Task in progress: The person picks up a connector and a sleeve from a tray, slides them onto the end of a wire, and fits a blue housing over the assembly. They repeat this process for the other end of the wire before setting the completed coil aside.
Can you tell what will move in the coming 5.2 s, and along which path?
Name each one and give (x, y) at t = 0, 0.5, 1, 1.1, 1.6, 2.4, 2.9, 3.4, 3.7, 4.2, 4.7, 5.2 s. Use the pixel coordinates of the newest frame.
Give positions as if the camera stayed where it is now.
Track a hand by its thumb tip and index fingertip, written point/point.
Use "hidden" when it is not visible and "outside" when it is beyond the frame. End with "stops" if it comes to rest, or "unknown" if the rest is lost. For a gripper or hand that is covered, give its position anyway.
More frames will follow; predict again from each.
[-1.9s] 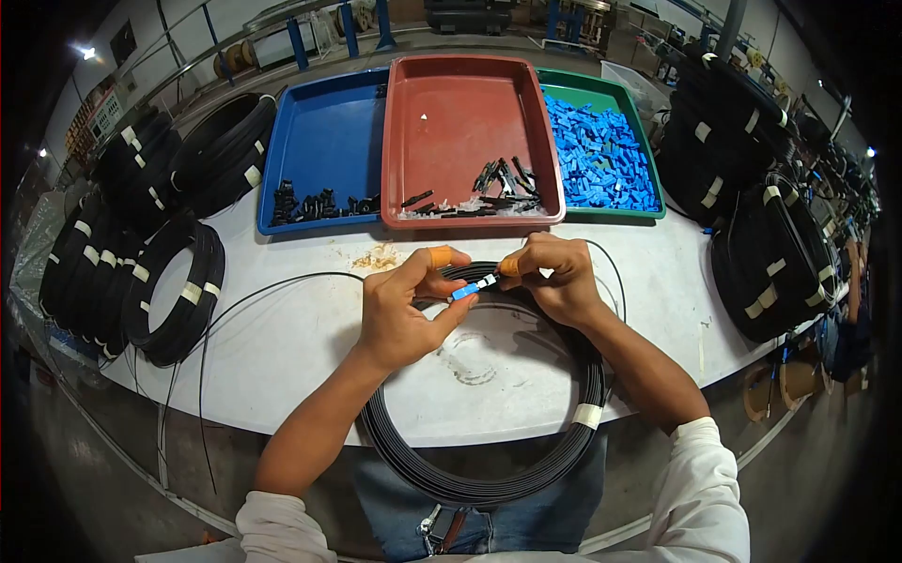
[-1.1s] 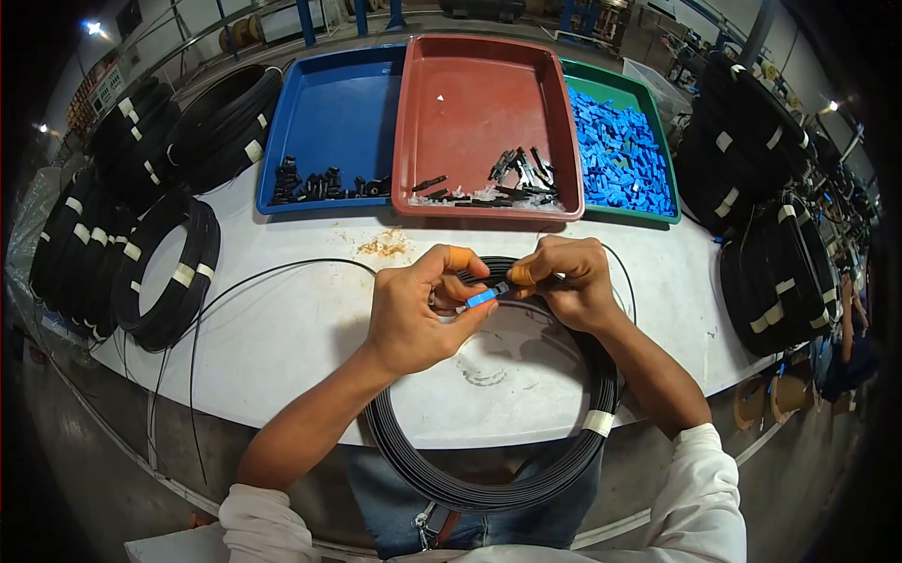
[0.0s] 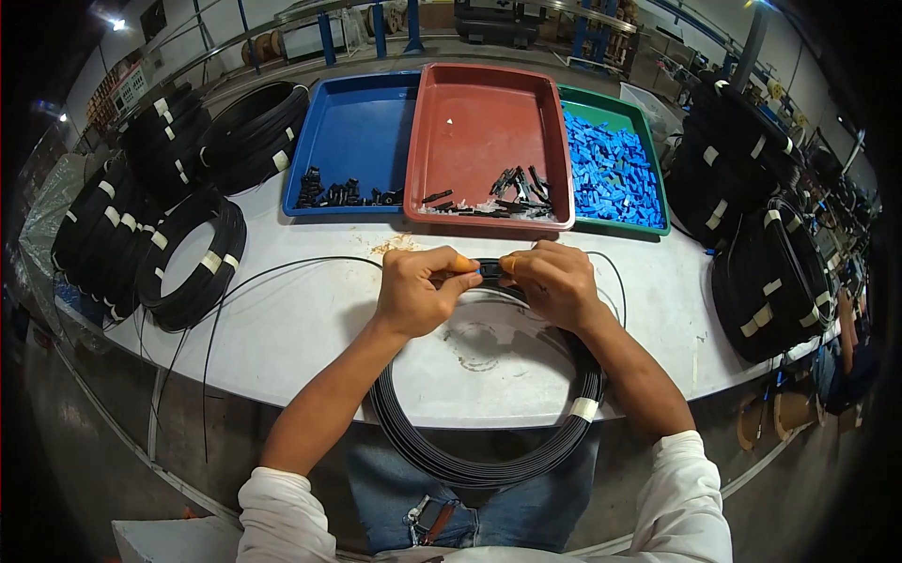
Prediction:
left hand: (478, 280)/(474, 268) (454, 295)/(457, 297) (466, 286)/(465, 289) (456, 282)/(458, 285) (463, 288)/(463, 287) (454, 282)/(458, 283) (464, 279)/(462, 285) (454, 281)/(456, 284) (455, 279)/(459, 281) (452, 281)/(460, 279) (449, 284)/(461, 276) (452, 275)/(457, 275)
right hand: (515, 272)/(511, 265) (502, 287)/(499, 283) (503, 286)/(497, 284) (505, 287)/(496, 282) (499, 294)/(490, 285) (490, 289)/(499, 285) (501, 278)/(504, 274) (492, 289)/(505, 282) (513, 286)/(502, 283) (510, 278)/(506, 274) (500, 280)/(502, 277) (502, 277)/(503, 275)

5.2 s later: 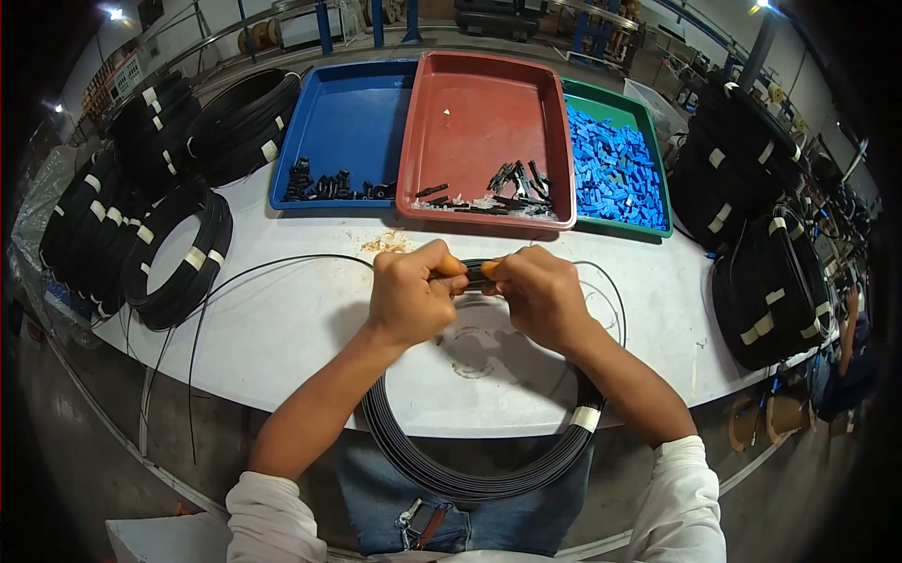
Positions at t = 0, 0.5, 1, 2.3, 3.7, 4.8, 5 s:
black cable coil with tape bands: (482, 380) (481, 384) (485, 385) (542, 481) (487, 405) (426, 341) (433, 357)
left hand: (447, 278)/(453, 277) (448, 284)/(452, 283) (449, 253)/(446, 241) (473, 473)/(453, 407) (470, 321)/(499, 284) (284, 184)/(287, 173) (285, 187)/(288, 175)
right hand: (501, 280)/(502, 278) (490, 287)/(484, 271) (513, 484)/(484, 452) (595, 528)/(596, 517) (444, 228)/(429, 193) (367, 348)/(321, 320) (395, 372)/(331, 335)

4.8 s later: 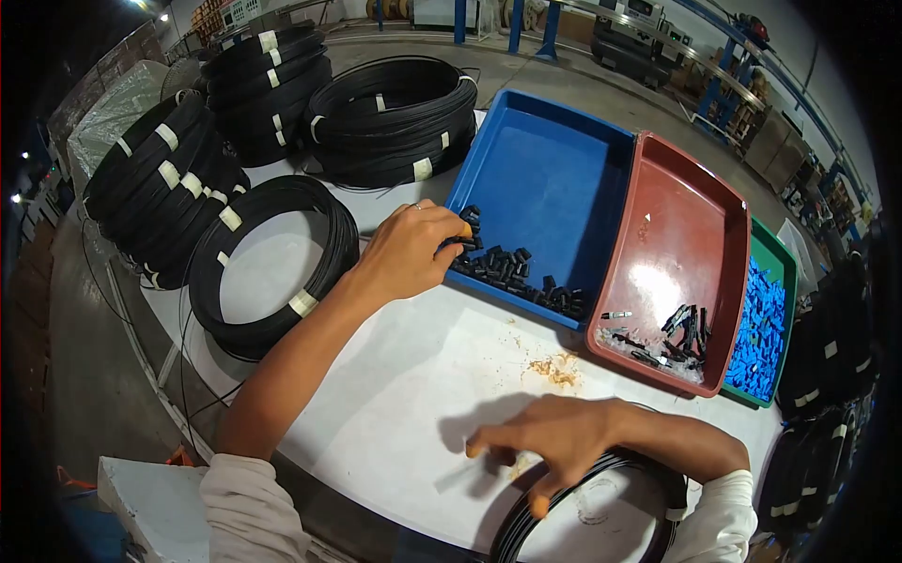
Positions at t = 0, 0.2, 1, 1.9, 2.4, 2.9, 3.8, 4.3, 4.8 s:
black cable coil with tape bands: (592, 524) (590, 535) (605, 517) (603, 532) (596, 527) (611, 535) stops
short black sleeve: hidden hidden hidden hidden (661, 404) (654, 412) (662, 430) (666, 435) (664, 437)
left hand: (454, 248)/(462, 235) (453, 251)/(461, 237) (502, 244)/(515, 230) (594, 294)/(606, 273) (653, 405)/(664, 388) (649, 419)/(656, 404) (649, 436)/(660, 433) (652, 440)/(663, 436) (654, 443)/(662, 434)
right hand: (527, 506)/(477, 455) (543, 530)/(488, 480) (591, 442)/(586, 409) (663, 417)/(647, 401) (691, 420)/(692, 414) (681, 435)/(687, 431) (689, 444)/(689, 438) (687, 447)/(687, 443) (679, 447)/(680, 443)

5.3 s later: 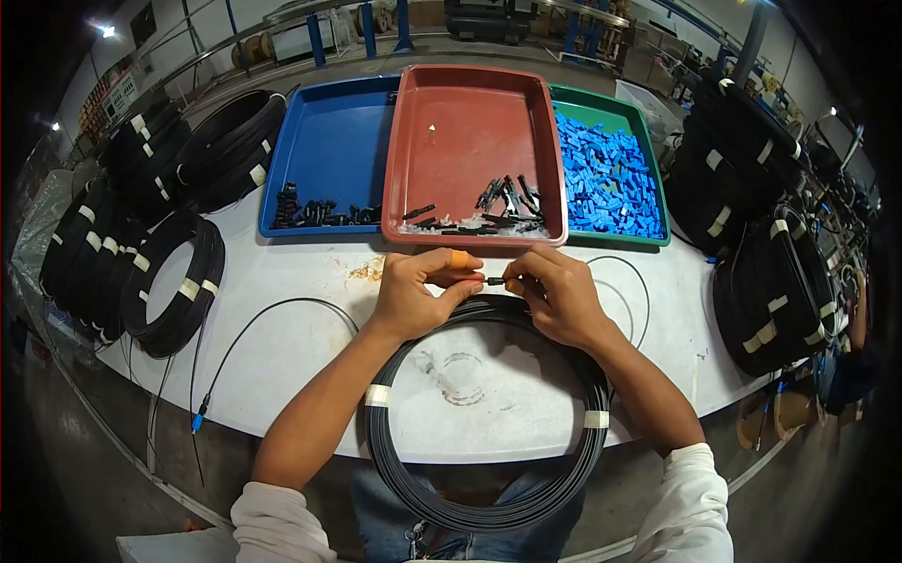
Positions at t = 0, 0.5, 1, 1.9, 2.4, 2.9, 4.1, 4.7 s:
black cable coil with tape bands: (488, 412) (489, 419) (487, 418) (489, 413) (490, 417) (492, 414) (466, 390) (485, 411)
short black sleeve: (493, 281) (479, 291) (484, 298) hidden hidden (492, 297) hidden hidden
left hand: (475, 287)/(473, 267) (475, 297)/(466, 296) (475, 302)/(468, 301) (492, 307)/(494, 284) (483, 305)/(489, 267) (481, 307)/(479, 264) (339, 203)/(348, 198) (363, 175)/(365, 157)
right hand: (516, 284)/(512, 277) (500, 297)/(489, 285) (506, 308)/(493, 296) (501, 304)/(508, 279) (500, 313)/(490, 296) (513, 305)/(503, 290) (523, 295)/(517, 278) (532, 278)/(528, 264)

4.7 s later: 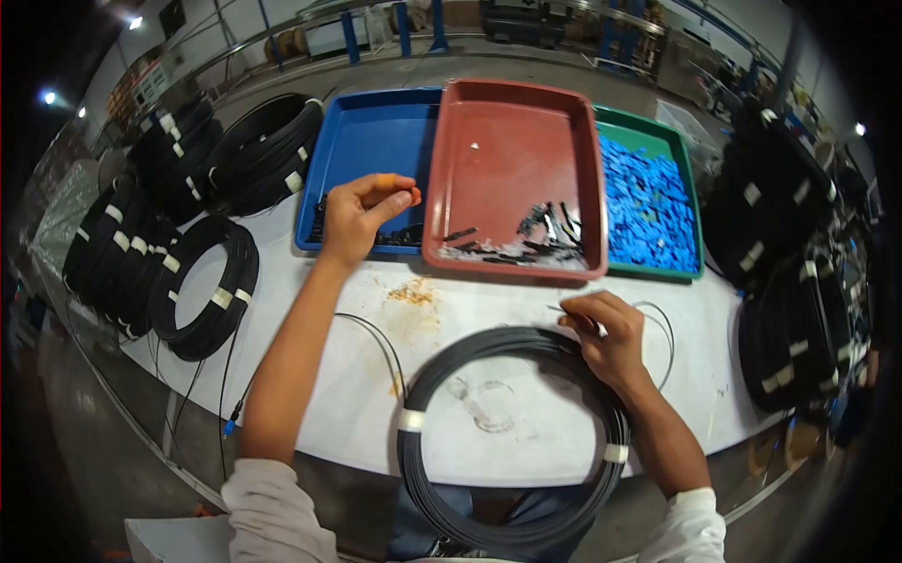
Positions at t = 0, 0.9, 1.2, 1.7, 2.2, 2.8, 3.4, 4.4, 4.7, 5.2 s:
black cable coil with tape bands: (513, 441) (533, 448) (531, 446) (529, 447) (526, 442) (523, 405) (525, 419) (530, 437) (525, 443) (519, 447)
short black sleeve: (414, 196) (556, 310) (556, 313) (566, 326) hidden hidden hidden hidden hidden hidden
left hand: (406, 201)/(408, 181) (536, 313)/(532, 302) (537, 314)/(531, 311) (561, 339)/(557, 327) (529, 350)/(535, 340) (508, 315)/(517, 307) (499, 240)/(516, 230) (506, 216)/(511, 204) (519, 221)/(521, 208) (522, 288)/(532, 249)
right hand: (570, 315)/(567, 302) (578, 327)/(580, 317) (574, 329)/(576, 319) (581, 330)/(587, 318) (549, 360)/(550, 341) (553, 365)/(542, 341) (553, 361)/(544, 341) (557, 364)/(549, 349) (557, 361)/(547, 346) (560, 344)/(554, 333)

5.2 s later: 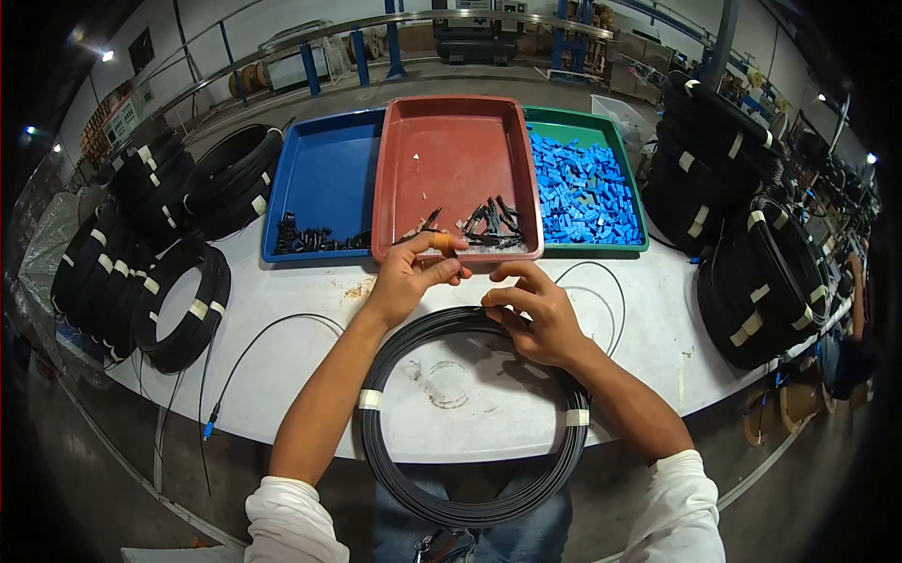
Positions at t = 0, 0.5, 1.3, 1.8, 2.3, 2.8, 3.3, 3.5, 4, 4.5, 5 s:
slim black connector body: (458, 263) (470, 294) (478, 304) (464, 284) (467, 290) (475, 297) (477, 298) (477, 298) (466, 296) stops
left hand: (456, 266)/(461, 232) (459, 293)/(477, 271) (466, 305)/(478, 291) (469, 296)/(477, 267) (461, 294)/(471, 269) (467, 301)/(475, 282) (466, 303)/(474, 285) (470, 306)/(477, 284) (472, 304)/(477, 269) (469, 305)/(452, 276) (475, 300)/(447, 265)
right hand: (499, 314)/(489, 302) (493, 322)/(482, 310) (493, 319)/(486, 308) (507, 295)/(505, 286) (507, 300)/(508, 293) (500, 305)/(497, 296) (499, 306)/(494, 294) (500, 308)/(495, 296) (499, 308)/(494, 296) (501, 310)/(497, 291) (526, 298)/(520, 294)

